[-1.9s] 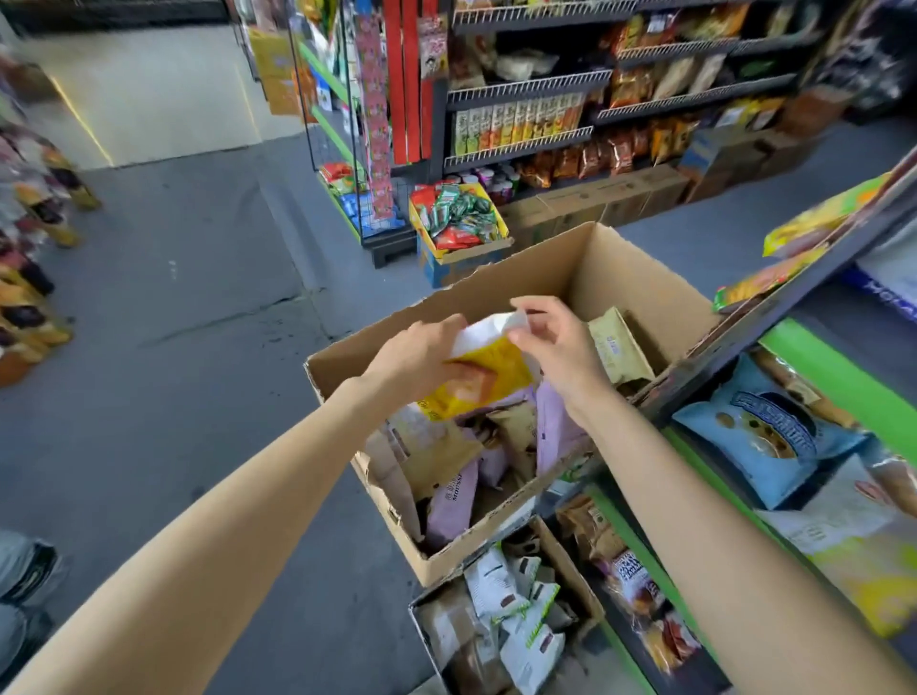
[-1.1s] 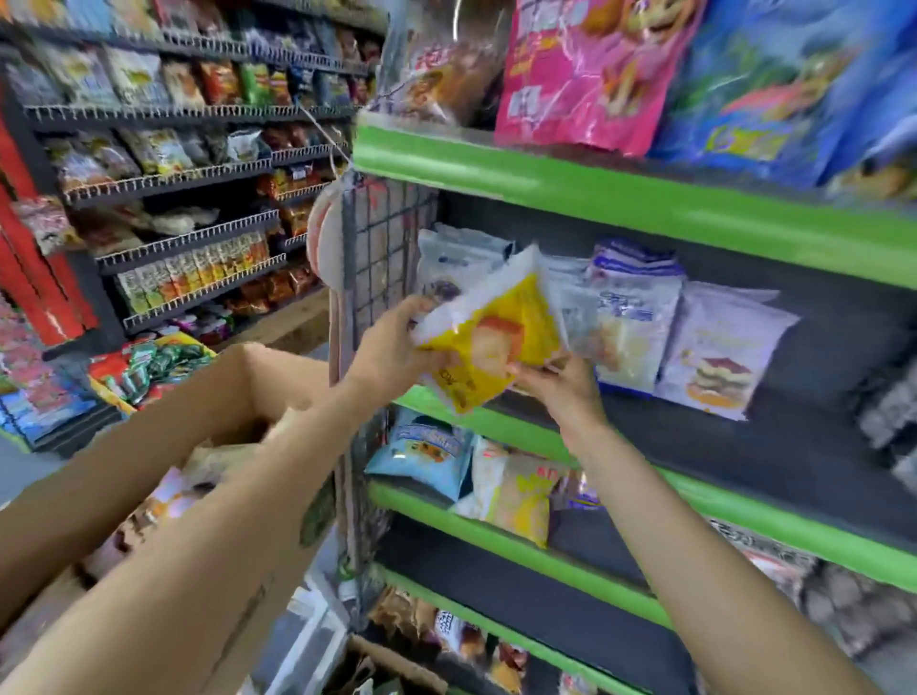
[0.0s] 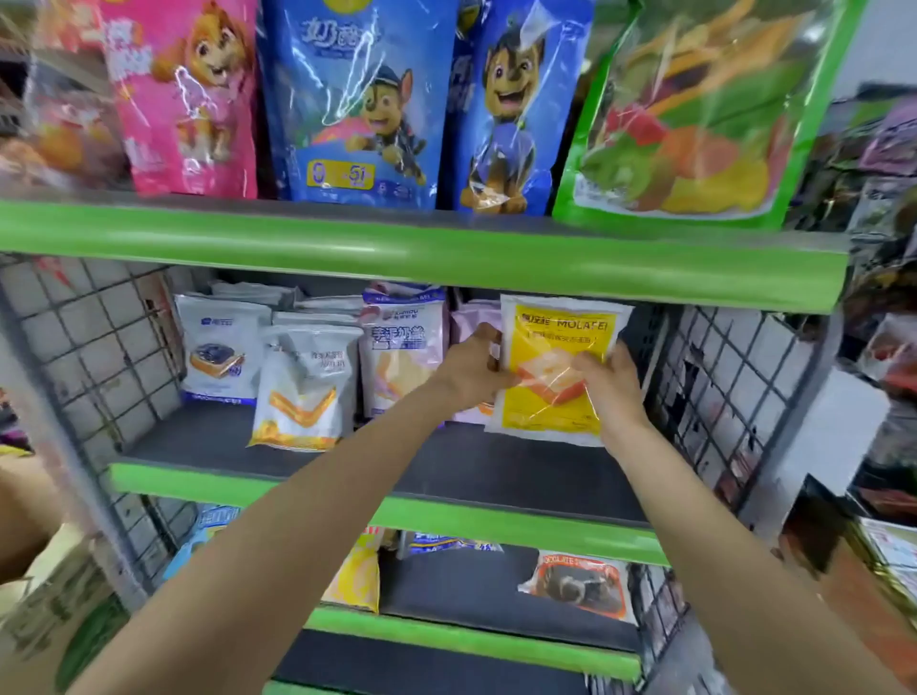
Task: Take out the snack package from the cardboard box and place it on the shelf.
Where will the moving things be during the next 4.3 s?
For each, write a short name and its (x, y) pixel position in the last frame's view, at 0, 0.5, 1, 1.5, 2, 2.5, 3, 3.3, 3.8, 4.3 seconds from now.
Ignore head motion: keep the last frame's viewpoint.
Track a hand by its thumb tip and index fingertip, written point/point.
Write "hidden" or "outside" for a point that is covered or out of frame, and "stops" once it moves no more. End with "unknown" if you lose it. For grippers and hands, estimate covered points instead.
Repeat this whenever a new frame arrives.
yellow and white toast packet: (556, 370) (591, 359) (571, 361) (586, 359) stops
purple mousse bread packet: outside outside outside outside outside outside outside outside outside (184, 503)
purple mousse bread packet: outside outside outside outside outside outside outside outside outside (186, 404)
left hand: (521, 380)/(499, 349) (525, 385)/(522, 306) (499, 357)/(508, 302) (108, 451)/(121, 451) outside outside outside outside outside (209, 422)/(130, 399)
right hand: (563, 348)/(590, 341) (634, 349)/(648, 332) (577, 346)/(604, 322) (192, 458)/(184, 453) outside outside outside outside outside (298, 396)/(287, 412)

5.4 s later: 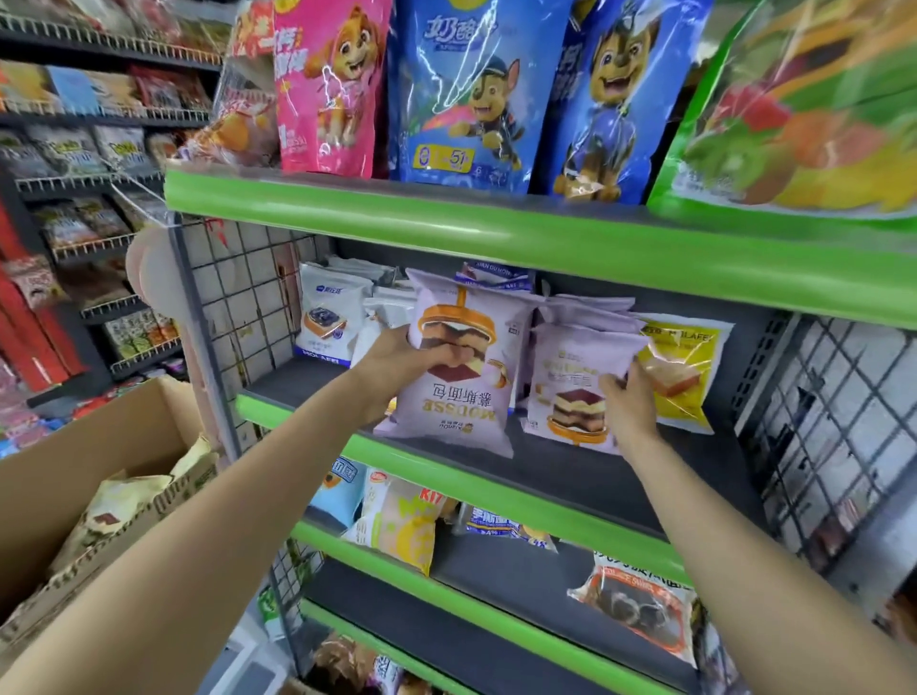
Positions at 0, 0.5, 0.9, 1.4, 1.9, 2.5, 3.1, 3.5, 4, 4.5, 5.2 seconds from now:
purple mousse bread packet: (580, 390) (604, 339) stops
purple mousse bread packet: (458, 361) (520, 392) (576, 373) (564, 404) (559, 401) hidden hidden hidden hidden (577, 411) (577, 411)
yellow and white toast packet: hidden hidden hidden hidden hidden hidden hidden outside outside (61, 436) (165, 448)
beige mousse bread packet: outside outside outside outside outside outside outside outside outside (73, 346) (211, 381)
left hand: (469, 364)/(462, 352) (529, 408)/(519, 357) (568, 367)/(546, 362) (573, 408)/(528, 347) (503, 393)/(492, 364) outside outside outside outside (122, 341)/(103, 350) (249, 394)/(242, 352)
right hand: (607, 373)/(613, 356) (524, 371)/(536, 327) (596, 383)/(597, 362) (583, 406)/(614, 380) (536, 398)/(544, 357) (80, 516)/(79, 504) outside outside (127, 366)/(143, 354) (211, 316)/(199, 326) (266, 379)/(263, 332)

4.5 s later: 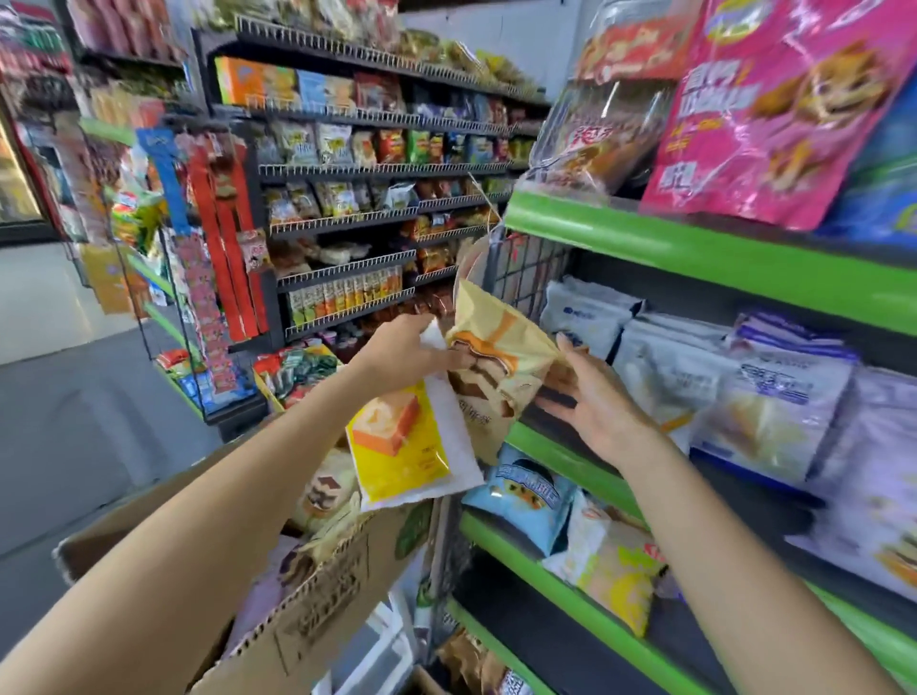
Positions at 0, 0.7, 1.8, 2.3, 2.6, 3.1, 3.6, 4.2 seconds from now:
yellow and white toast packet: (408, 430) (487, 461) (829, 529) (888, 520) (902, 525) outside outside outside
beige mousse bread packet: (494, 365) (635, 431) outside outside outside outside stops
left hand: (474, 353)/(441, 354) (573, 426)/(557, 378) outside/(893, 416) outside outside outside outside outside
right hand: (551, 342)/(536, 349) (617, 421)/(613, 371) outside outside outside outside outside outside

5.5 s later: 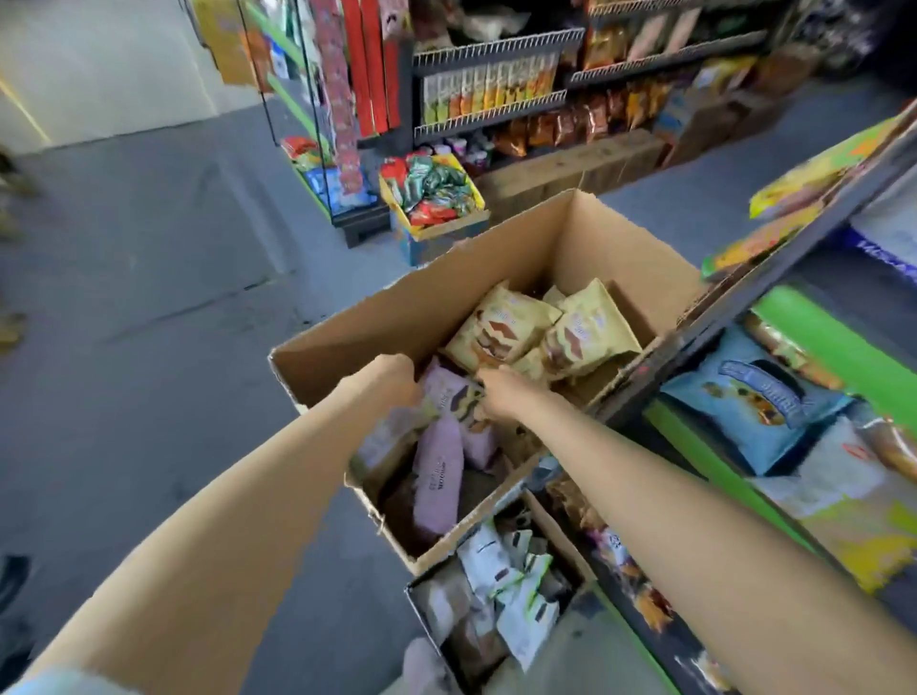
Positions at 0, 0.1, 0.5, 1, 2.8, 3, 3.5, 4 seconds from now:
purple mousse bread packet: (438, 476) (438, 476) (438, 476) (457, 381) (877, 296) outside outside outside
beige mousse bread packet: (390, 437) (390, 437) (396, 434) (408, 373) (849, 336) (891, 357) outside outside
left hand: (417, 391)/(402, 393) (408, 389)/(408, 377) (401, 408)/(406, 384) (418, 345)/(418, 344) (852, 228)/(838, 288) outside/(824, 296) outside outside
right hand: (482, 398)/(481, 383) (463, 416)/(468, 396) (460, 426)/(457, 415) (496, 329)/(514, 336) (885, 338)/(893, 336) outside outside outside

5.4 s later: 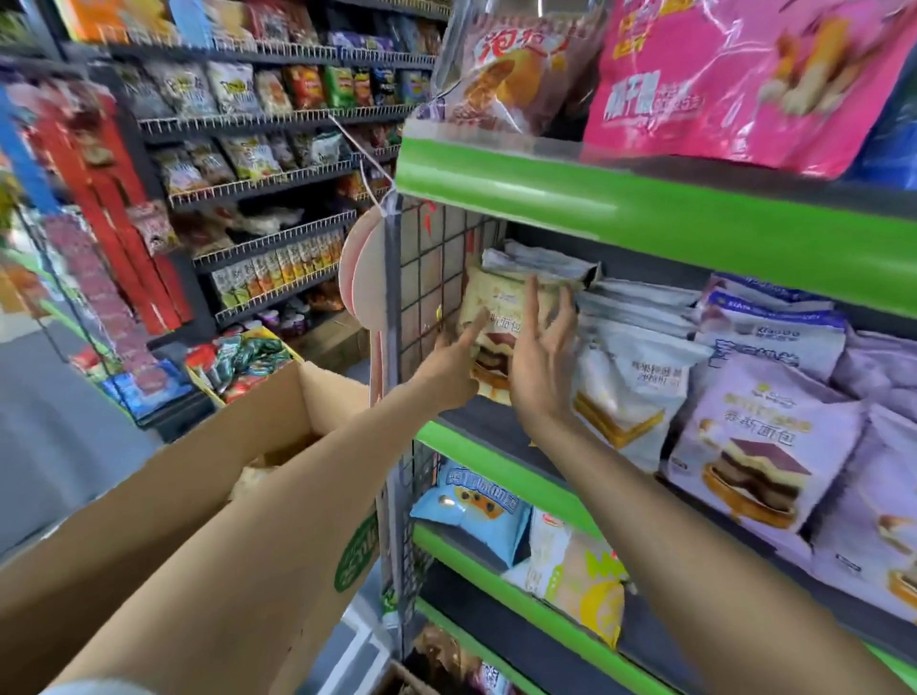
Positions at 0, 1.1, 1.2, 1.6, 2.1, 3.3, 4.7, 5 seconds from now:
beige mousse bread packet: (502, 332) hidden hidden hidden (516, 311) stops
purple mousse bread packet: hidden (192, 629) (192, 629) (196, 621) (115, 566) (378, 449) (777, 478) (780, 483)
beige mousse bread packet: hidden (271, 592) (271, 592) (267, 590) (252, 489) (485, 363) (477, 362) (477, 362)
right hand: (527, 347)/(539, 278) (269, 546)/(261, 511) (282, 579)/(265, 523) (278, 570)/(264, 551) (247, 477)/(284, 423) (494, 348)/(568, 315) (746, 527)/(747, 453) (520, 457)/(507, 430)

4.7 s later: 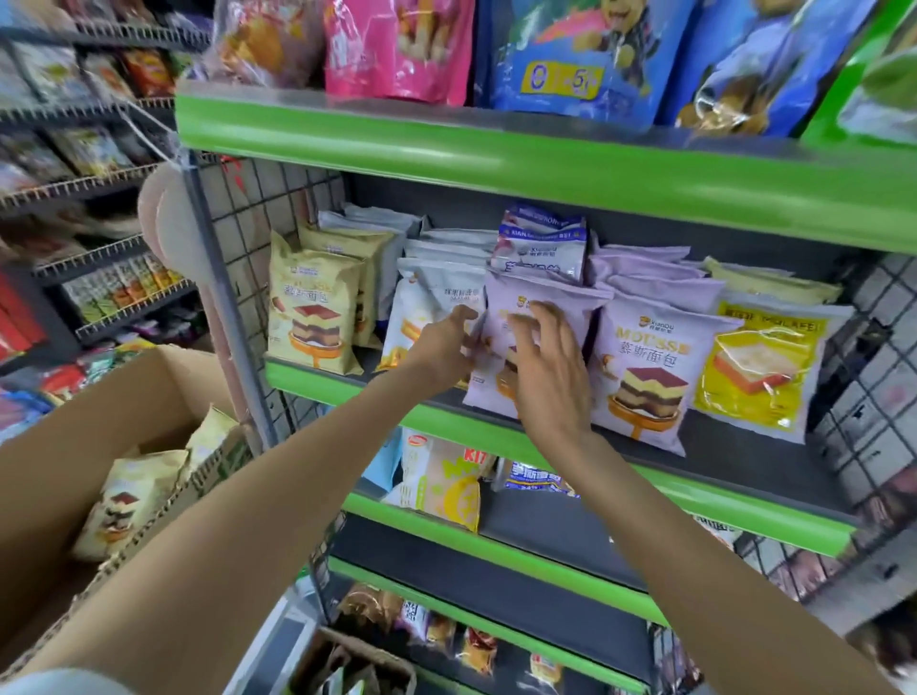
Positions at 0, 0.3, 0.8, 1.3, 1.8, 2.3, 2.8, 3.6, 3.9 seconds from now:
beige mousse bread packet: (129, 502) (129, 502) (129, 502) (143, 486) (79, 441) (105, 447) (343, 364) (700, 345) (700, 357)
beige mousse bread packet: (209, 438) (209, 438) (209, 438) (199, 476) (138, 434) (206, 406) (428, 375) (833, 387) (782, 381)
left hand: (469, 357)/(472, 317) (281, 351)/(287, 342) (100, 480)/(75, 461) (159, 499)/(107, 488) (79, 437)/(65, 456) (66, 427)/(60, 423) (386, 354)/(348, 346) (704, 332)/(687, 317) (694, 342)/(686, 333)
right hand: (521, 393)/(515, 338) (332, 364)/(324, 347) (163, 450)/(197, 419) (197, 480)/(236, 438) (151, 409)/(159, 392) (216, 329)/(214, 326) (380, 379)/(418, 317) (853, 369)/(868, 329) (858, 391)/(895, 318)

